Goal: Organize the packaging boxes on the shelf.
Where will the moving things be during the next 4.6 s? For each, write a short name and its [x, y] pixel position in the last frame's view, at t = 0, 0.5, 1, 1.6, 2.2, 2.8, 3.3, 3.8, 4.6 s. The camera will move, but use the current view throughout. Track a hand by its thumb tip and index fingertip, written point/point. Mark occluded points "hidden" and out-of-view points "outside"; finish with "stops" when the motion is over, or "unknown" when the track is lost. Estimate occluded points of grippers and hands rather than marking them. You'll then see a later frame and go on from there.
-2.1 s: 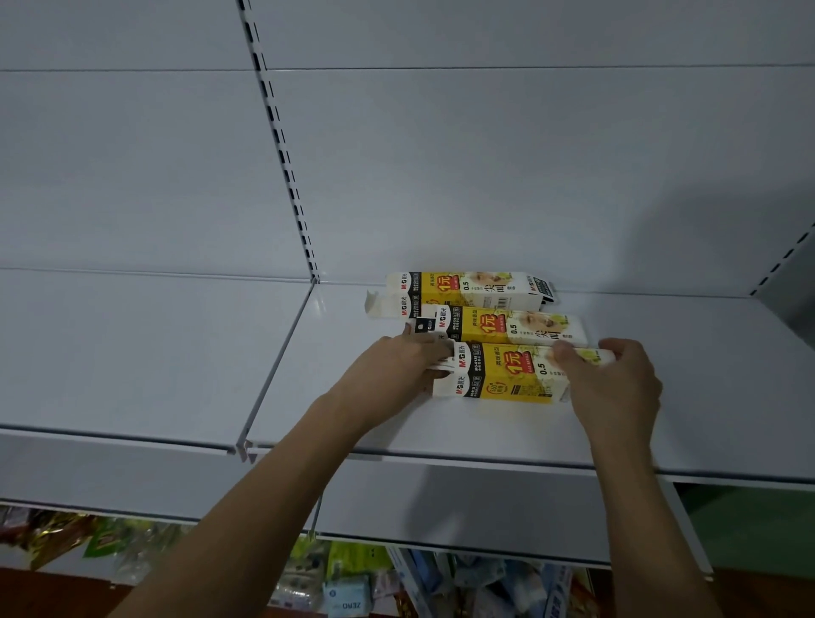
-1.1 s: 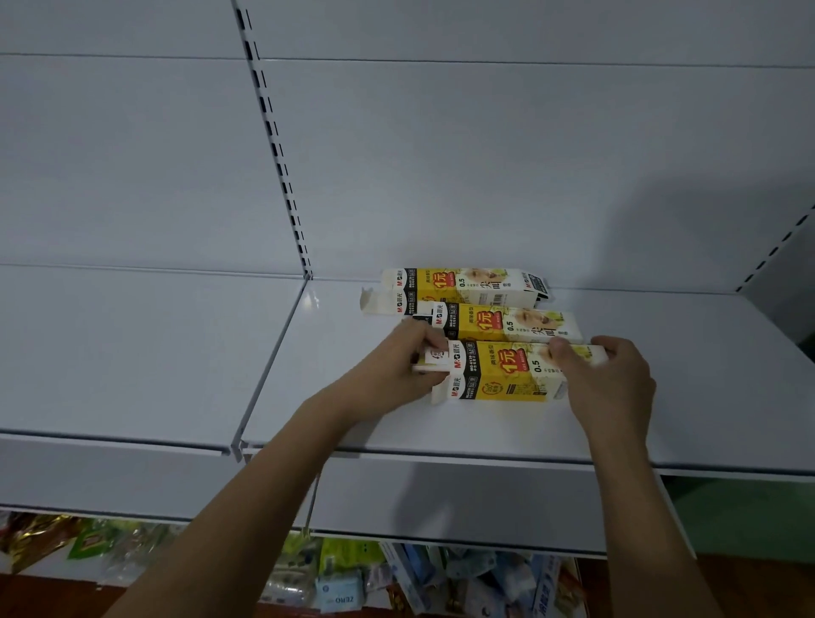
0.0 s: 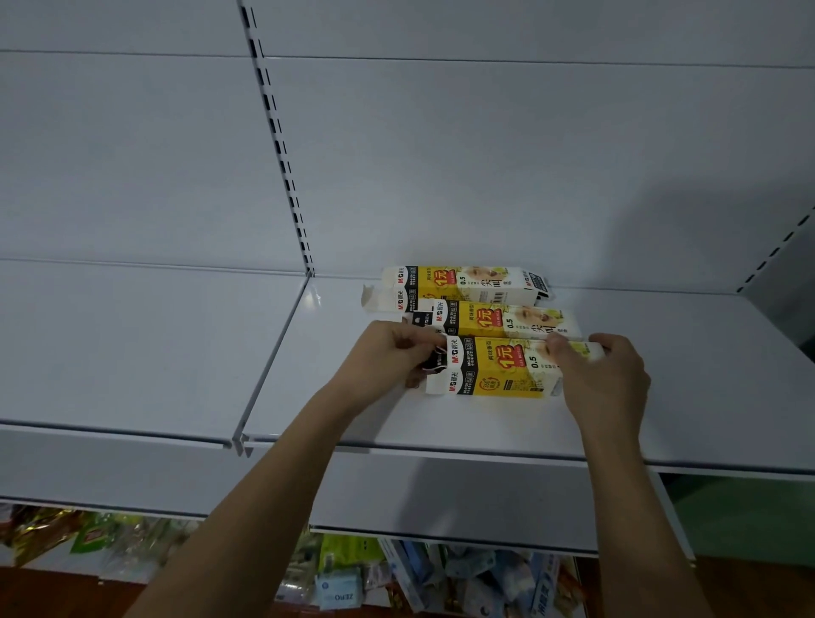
yellow and white pen refill box: [514, 366] [511, 365] [489, 367] [416, 323] [418, 324] [418, 323] [416, 325] [414, 327] [406, 324]
left hand: [429, 349]/[448, 348] [435, 335]/[438, 331] [430, 331]/[437, 338] [439, 300]/[404, 236] [430, 302]/[405, 249] [386, 261]/[409, 252] [459, 313]/[431, 267] [426, 298]/[409, 264] [434, 300]/[388, 253]
right hand: [553, 329]/[588, 333] [556, 330]/[587, 338] [506, 367]/[536, 350] [427, 311]/[453, 271] [430, 253]/[418, 219] [428, 261]/[434, 245] [473, 247]/[448, 263] [424, 253]/[404, 240] [414, 256]/[402, 249]

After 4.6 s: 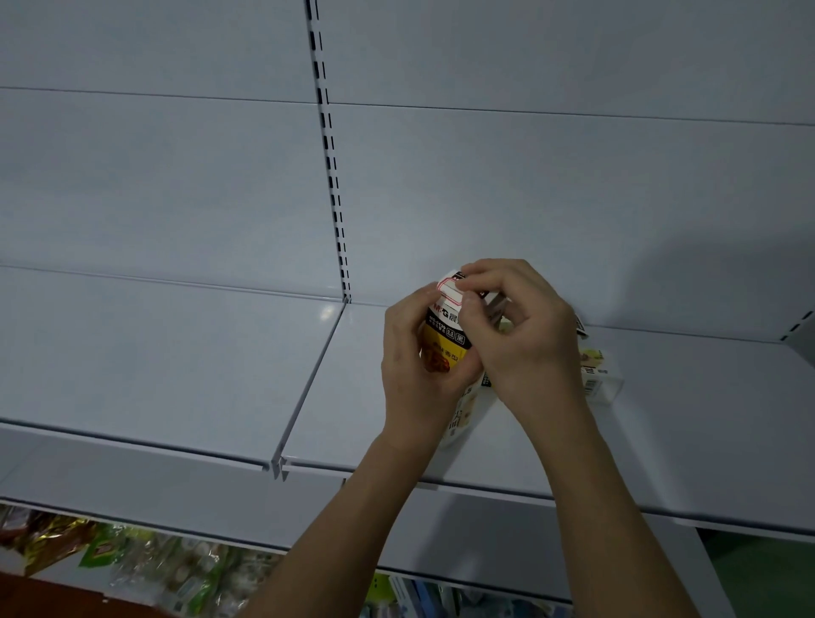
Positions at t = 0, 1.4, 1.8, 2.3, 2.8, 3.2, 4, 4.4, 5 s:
yellow and white pen refill box: [450, 357] [411, 339] [438, 374] [518, 415] [512, 422] stops
yellow and white pen refill box: [588, 375] [588, 375] [588, 375] [588, 375] [588, 375] [575, 362] [583, 307] [546, 291] [537, 298]
left hand: [483, 336]/[442, 288] [382, 314]/[344, 307] [361, 349]/[363, 354] [444, 387]/[443, 400] [443, 349]/[448, 343] [479, 341]/[480, 352] [495, 279]/[493, 270] [505, 278]/[503, 240] [495, 304]/[469, 232]
right hand: [468, 293]/[457, 285] [403, 392]/[439, 318] [495, 400]/[494, 339] [588, 434]/[585, 428] [613, 359]/[630, 347] [612, 367]/[611, 379] [550, 371]/[567, 338] [494, 324]/[508, 299] [524, 258]/[546, 231]

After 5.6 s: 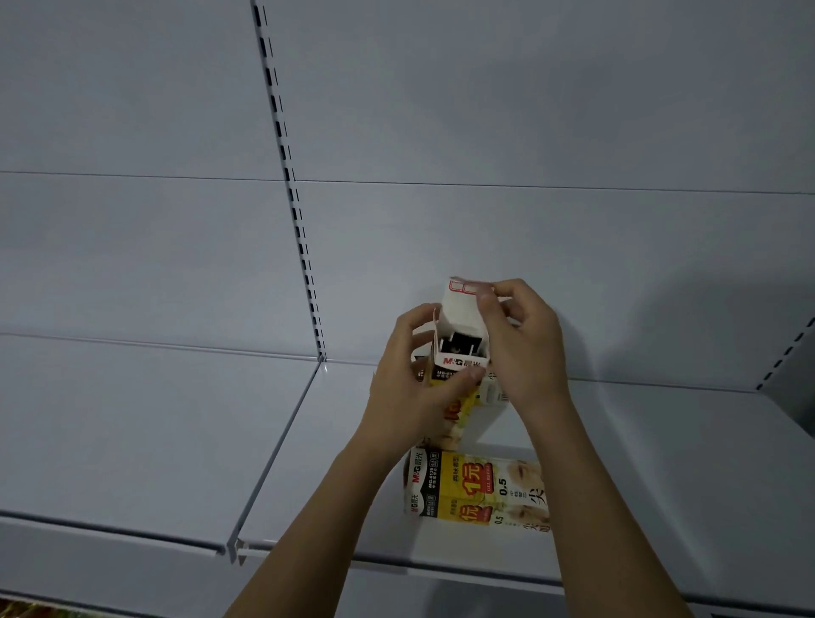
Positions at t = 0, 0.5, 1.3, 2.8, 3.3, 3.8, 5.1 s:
yellow and white pen refill box: [452, 389] [451, 374] [431, 386] [420, 375] [423, 388] [427, 389] [460, 423]
left hand: [474, 365]/[443, 308] [471, 338]/[455, 326] [434, 338]/[421, 324] [446, 346]/[429, 320] [446, 345]/[424, 323] [449, 343]/[434, 328] [412, 409]/[381, 375]
right hand: [486, 286]/[478, 296] [497, 296]/[497, 319] [430, 327]/[417, 310] [442, 320]/[437, 299] [443, 325]/[427, 314] [448, 331]/[439, 312] [530, 449]/[515, 415]

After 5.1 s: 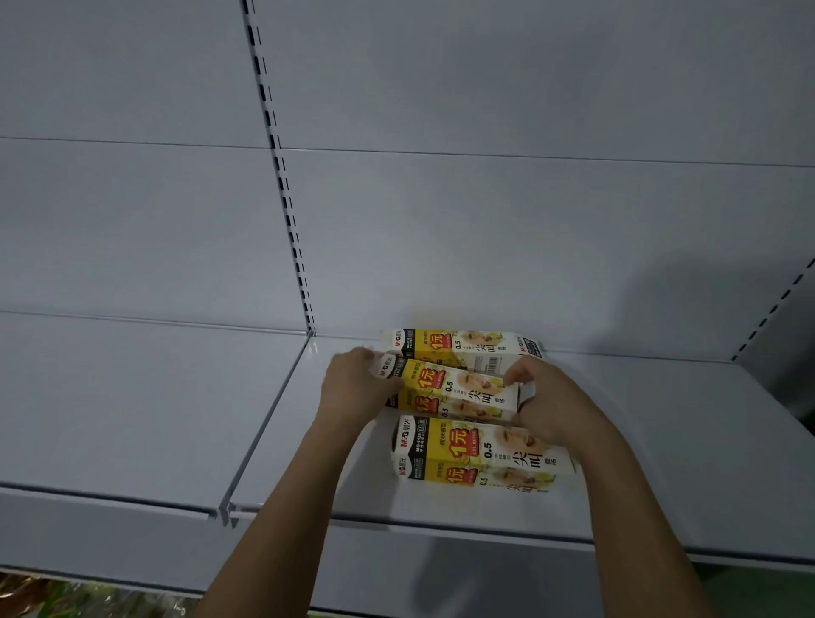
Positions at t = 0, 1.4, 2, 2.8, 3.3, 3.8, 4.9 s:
yellow and white pen refill box: [448, 389] [467, 360] [495, 360] [503, 359] [500, 360] [490, 361] [452, 359]
left hand: [402, 379]/[371, 348] [428, 274]/[420, 267] [471, 301]/[483, 293] [483, 294]/[494, 281] [480, 303]/[498, 292] [458, 288]/[478, 281] [486, 328]/[462, 284]
right hand: [516, 417]/[502, 384] [452, 329]/[446, 295] [490, 327]/[478, 299] [505, 335]/[514, 304] [502, 337]/[521, 283] [489, 336]/[503, 287] [501, 293]/[498, 258]

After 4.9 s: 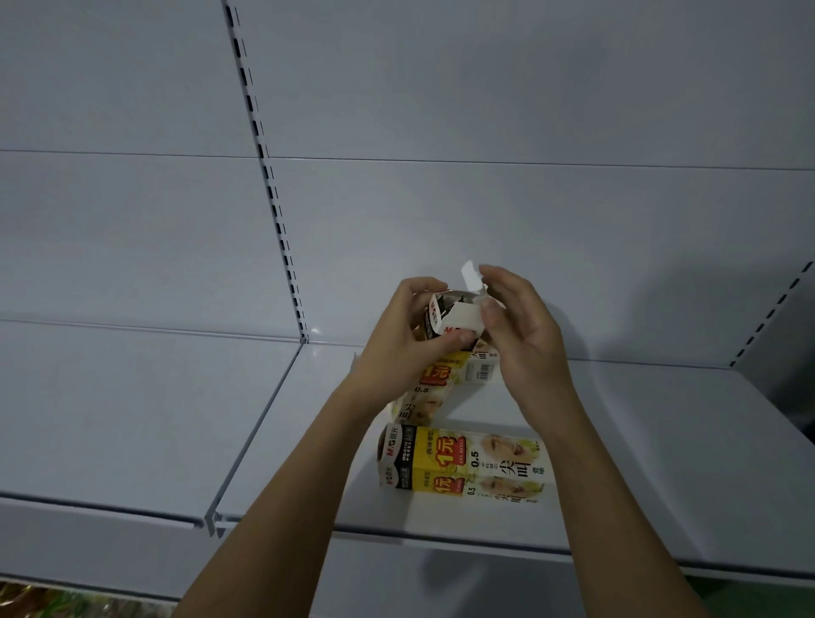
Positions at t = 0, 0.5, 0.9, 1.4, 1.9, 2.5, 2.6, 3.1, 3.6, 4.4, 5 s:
yellow and white pen refill box: [436, 366] [448, 370] [459, 370] [450, 362] [455, 368] [460, 368] [460, 369] [459, 369] [457, 367] [429, 334] [463, 409]
left hand: [470, 334]/[446, 290] [460, 319]/[468, 313] [483, 327]/[467, 309] [495, 336]/[468, 307] [525, 368]/[491, 325] [532, 372]/[495, 314] [533, 373]/[496, 314] [532, 376]/[495, 316] [527, 374]/[490, 314] [365, 282]/[364, 300] [364, 351]/[349, 347]
right hand: [484, 299]/[481, 264] [480, 307]/[478, 283] [478, 328]/[468, 309] [481, 321]/[479, 295] [505, 323]/[496, 318] [525, 326]/[515, 317] [522, 328]/[510, 321] [517, 333]/[506, 327] [505, 332]/[494, 324] [445, 378]/[469, 328] [528, 361]/[522, 355]

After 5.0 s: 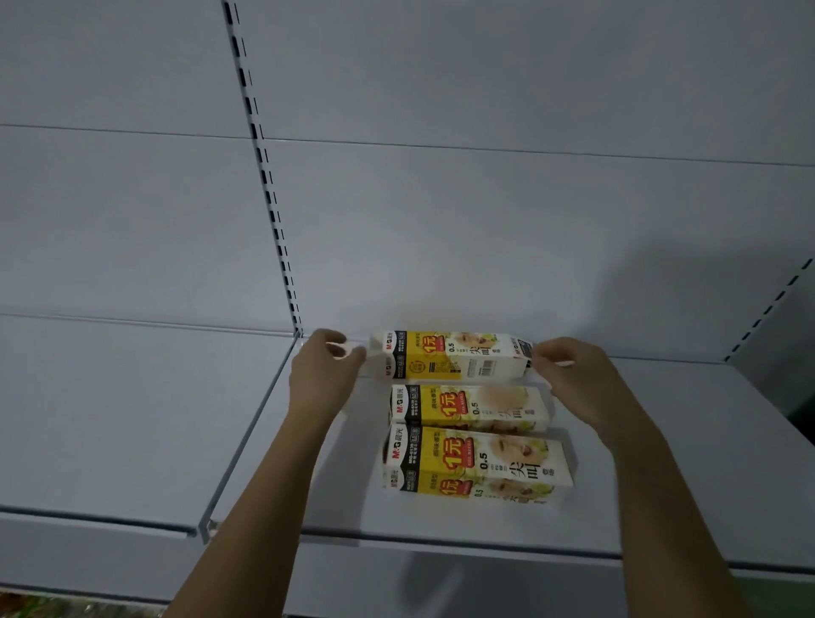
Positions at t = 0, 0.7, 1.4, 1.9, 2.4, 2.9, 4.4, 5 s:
yellow and white pen refill box: [452, 354] [489, 338] [433, 329] [444, 328] [453, 307] [452, 296] [443, 282] [412, 301]
left hand: [365, 346]/[348, 341] [387, 335]/[393, 348] [391, 339]/[386, 341] [450, 370]/[464, 326] [437, 329]/[448, 326] [463, 356]/[482, 300] [454, 324]/[453, 293] [437, 352]/[435, 307]
right hand: [535, 356]/[528, 350] [522, 352]/[523, 347] [513, 342]/[535, 350] [506, 345]/[511, 346] [497, 331]/[491, 318] [500, 320]/[488, 319] [460, 304]/[460, 296] [447, 323]/[452, 317]

